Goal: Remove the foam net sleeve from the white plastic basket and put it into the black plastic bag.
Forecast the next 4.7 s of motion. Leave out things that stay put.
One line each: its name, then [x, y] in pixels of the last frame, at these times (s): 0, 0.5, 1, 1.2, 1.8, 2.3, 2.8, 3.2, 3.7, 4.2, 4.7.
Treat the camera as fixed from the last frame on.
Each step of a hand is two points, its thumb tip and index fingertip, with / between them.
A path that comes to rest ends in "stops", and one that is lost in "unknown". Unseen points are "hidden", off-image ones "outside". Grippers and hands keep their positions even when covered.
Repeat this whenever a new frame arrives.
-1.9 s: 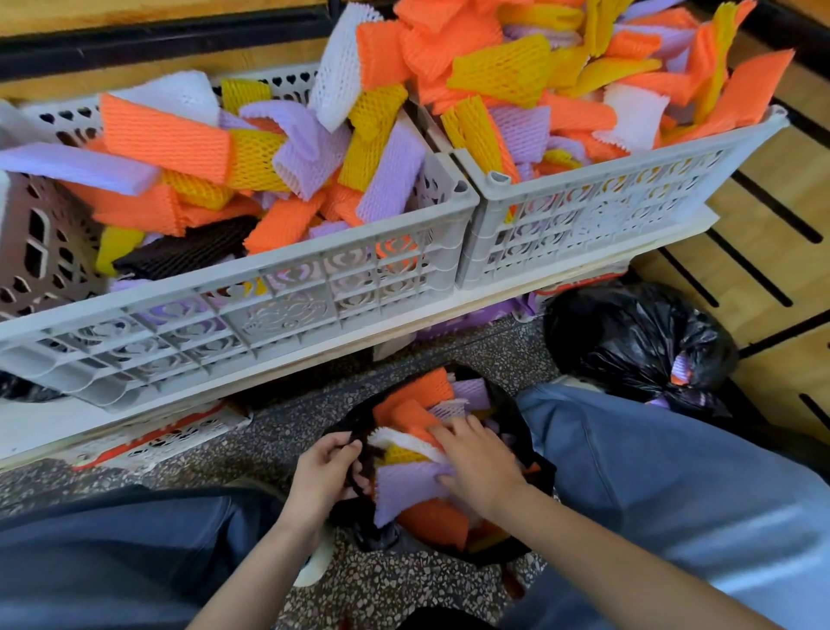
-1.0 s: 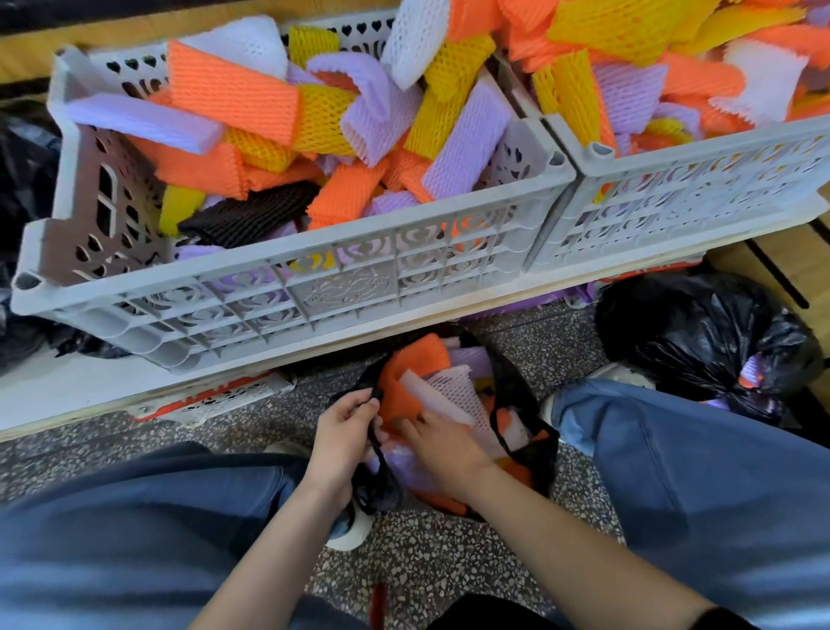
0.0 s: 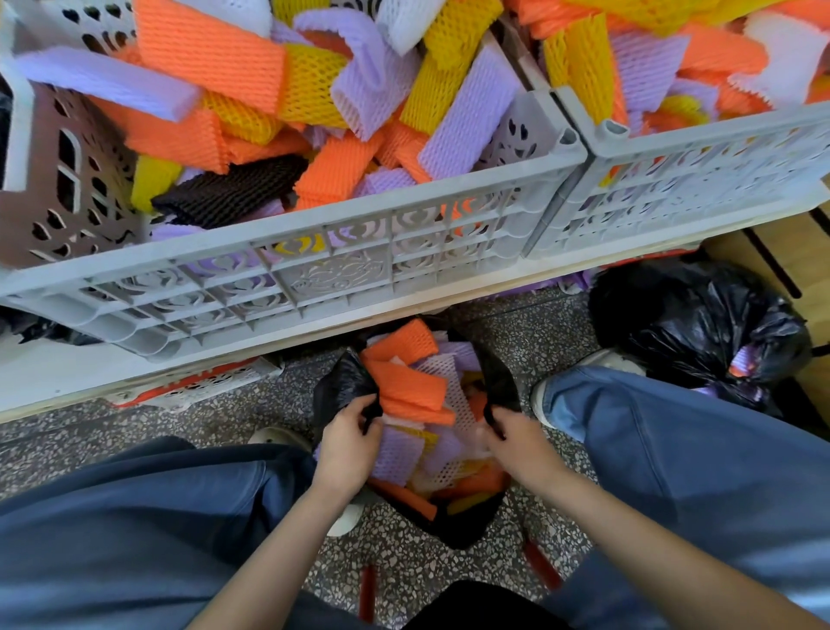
black plastic bag: [421, 435] [484, 445] [481, 414] stops
bunch of purple, yellow and orange foam net sleeves: [363, 71] [363, 71] [363, 71] [363, 71] [326, 60] outside [125, 8] [55, 43] [32, 37] [118, 54] [93, 57]
left hand: [380, 414]/[375, 388] [415, 425]/[411, 406] [416, 347]/[424, 328] [353, 212]/[363, 203] [239, 74]/[231, 5] outside outside [43, 45]/outside [47, 75]/outside outside [73, 64]/[24, 36]
right hand: [480, 421]/[488, 424] [565, 386]/[582, 387] [539, 360]/[539, 327] [495, 205]/[491, 177] [350, 55]/[367, 13] outside [192, 94]/[173, 48] [279, 84]/[234, 15] [234, 22]/outside outside [333, 139]/[379, 90]

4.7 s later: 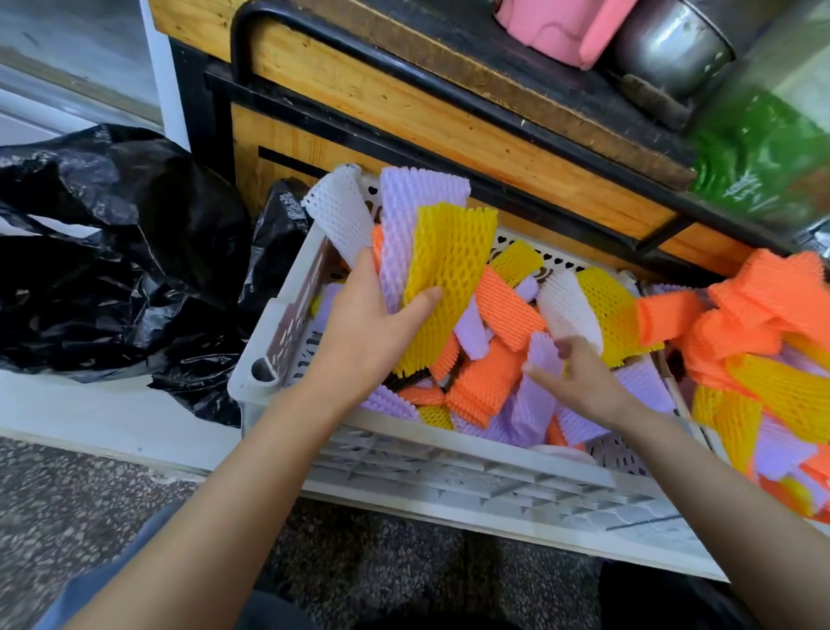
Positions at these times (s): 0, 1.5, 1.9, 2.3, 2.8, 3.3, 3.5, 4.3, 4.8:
bunch of purple, yellow and orange foam net sleeves: [428, 266] [470, 292] [483, 297] [588, 369] [680, 426] [710, 547] [664, 616] outside outside
left hand: [436, 282]/[412, 248] [480, 316]/[448, 289] [503, 328]/[475, 297] [647, 401]/[629, 381] [803, 511]/[748, 441] outside/[729, 606] outside outside outside
right hand: [516, 366]/[555, 343] [559, 312]/[584, 302] [636, 376]/[657, 352] [741, 571]/[739, 488] outside outside/[823, 620] outside outside outside

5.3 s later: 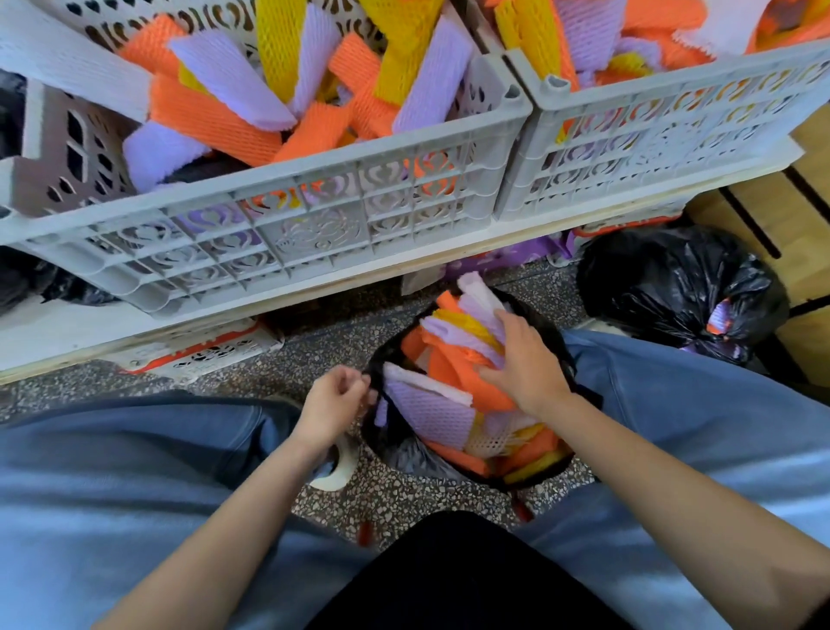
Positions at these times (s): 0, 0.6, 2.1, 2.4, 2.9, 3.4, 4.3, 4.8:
black plastic bag: [469, 396] [446, 407] [409, 351] stops
bunch of purple, yellow and orange foam net sleeves: [467, 340] [417, 347] [417, 330] stops
bunch of orange and purple foam net sleeves: [227, 94] [227, 94] [227, 94] [227, 94] [235, 97] outside outside outside
left hand: [360, 375]/[362, 385] [350, 350]/[358, 351] [271, 199]/[286, 192] [222, 93]/[222, 57] [235, 104]/[238, 69] outside [27, 49]/outside [23, 50]/outside
right hand: [470, 367]/[488, 312] [415, 348]/[420, 310] [380, 197]/[368, 179] [331, 109]/[319, 77] [320, 168]/[291, 139] [279, 16]/[293, 25] [259, 138]/[265, 99] [235, 108]/[230, 92]

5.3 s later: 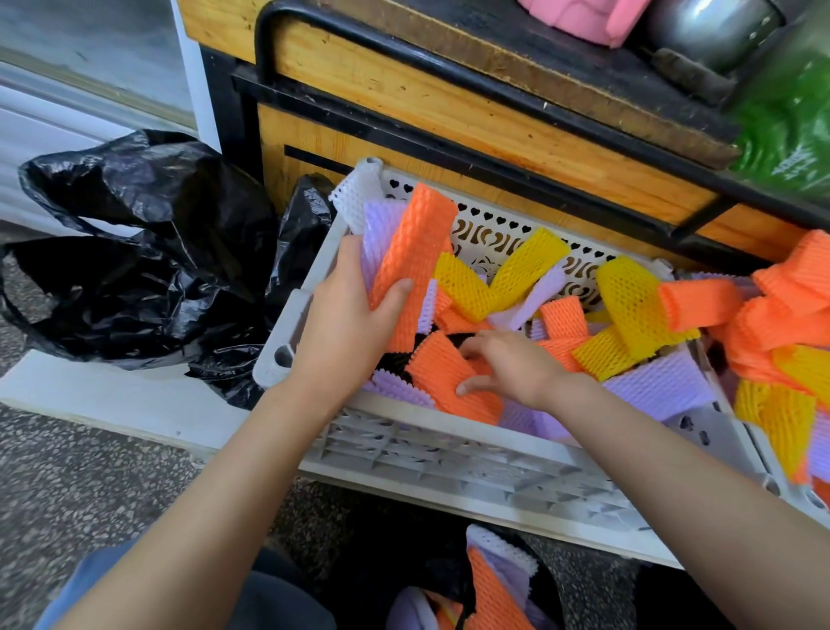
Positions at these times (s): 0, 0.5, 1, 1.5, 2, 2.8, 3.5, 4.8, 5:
black plastic bag: [447, 582] [447, 582] [447, 582] outside outside outside outside outside outside
bunch of orange and purple foam net sleeves: [405, 260] [479, 271] [793, 481] [725, 616] outside outside outside outside outside
left hand: [411, 271]/[382, 270] [490, 292]/[460, 272] [823, 560]/[710, 422] outside/[684, 571] outside/[633, 605] outside outside [556, 408]/[564, 372] [438, 324]/[450, 282]
right hand: [453, 389]/[456, 350] [555, 316]/[615, 297] [753, 564]/[778, 507] outside outside outside outside [672, 443]/[669, 412] [552, 358]/[562, 316]

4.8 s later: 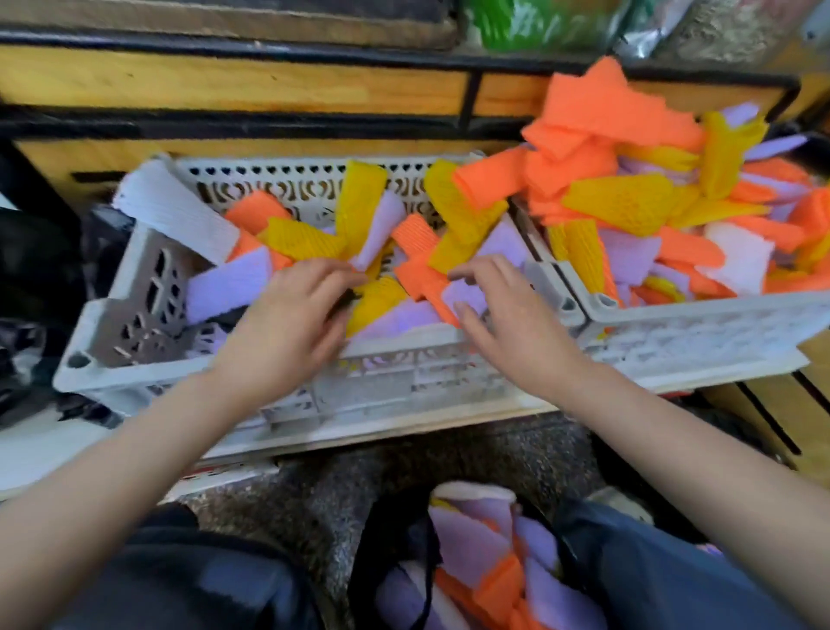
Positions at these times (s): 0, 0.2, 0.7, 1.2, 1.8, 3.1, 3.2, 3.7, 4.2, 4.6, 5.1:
bunch of orange, yellow, black and purple foam net sleeves: [272, 266] [272, 266] [280, 265] [289, 210] [183, 177] [120, 175] [117, 178] [146, 183] [182, 217] [215, 220] [474, 334]
left hand: [348, 310]/[358, 279] [266, 284]/[266, 242] [252, 293]/[246, 249] [216, 197]/[212, 206] [171, 186]/[191, 185] [129, 190]/[87, 187] [128, 189]/[90, 188] [153, 206]/[119, 200] [184, 238]/[140, 221] [237, 238]/[190, 217] [535, 422]/[426, 312]
right hand: [458, 301]/[453, 277] [376, 274]/[375, 234] [308, 282]/[305, 230] [339, 194]/[351, 187] [210, 176]/[198, 141] [288, 260]/[286, 258] [289, 287]/[285, 280] [298, 337]/[297, 304] [325, 237]/[337, 213] [386, 202]/[396, 155] [505, 371]/[495, 340]

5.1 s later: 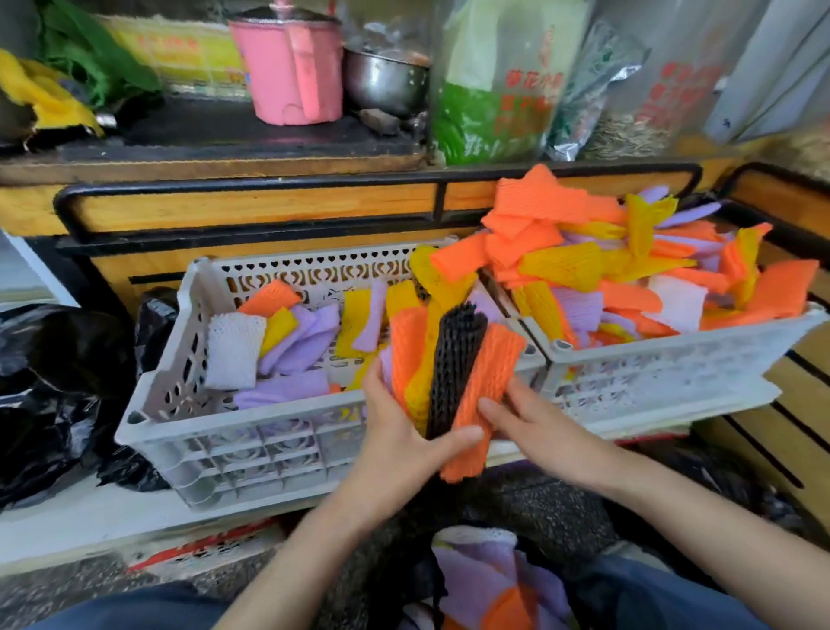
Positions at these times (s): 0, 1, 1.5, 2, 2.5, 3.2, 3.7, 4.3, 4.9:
black plastic bag: [480, 582] outside outside outside outside outside [448, 610] [466, 608] [430, 585]
bunch of orange, yellow, black and purple foam net sleeves: [447, 374] [668, 598] [601, 587] [576, 605] [545, 563] [481, 533] stops
left hand: [491, 432]/[407, 358] outside/[558, 520] [552, 628]/[539, 536] outside/[565, 618] [537, 619]/[535, 550] [444, 605]/[416, 567] [474, 592]/[474, 612] [476, 604]/[459, 616] outside
right hand: [473, 401]/[464, 378] outside [598, 624]/[589, 595] [634, 605]/[632, 579] [594, 600]/[605, 578] [559, 616]/outside [499, 593]/[499, 604] [475, 608]/[460, 571] outside/[420, 605]

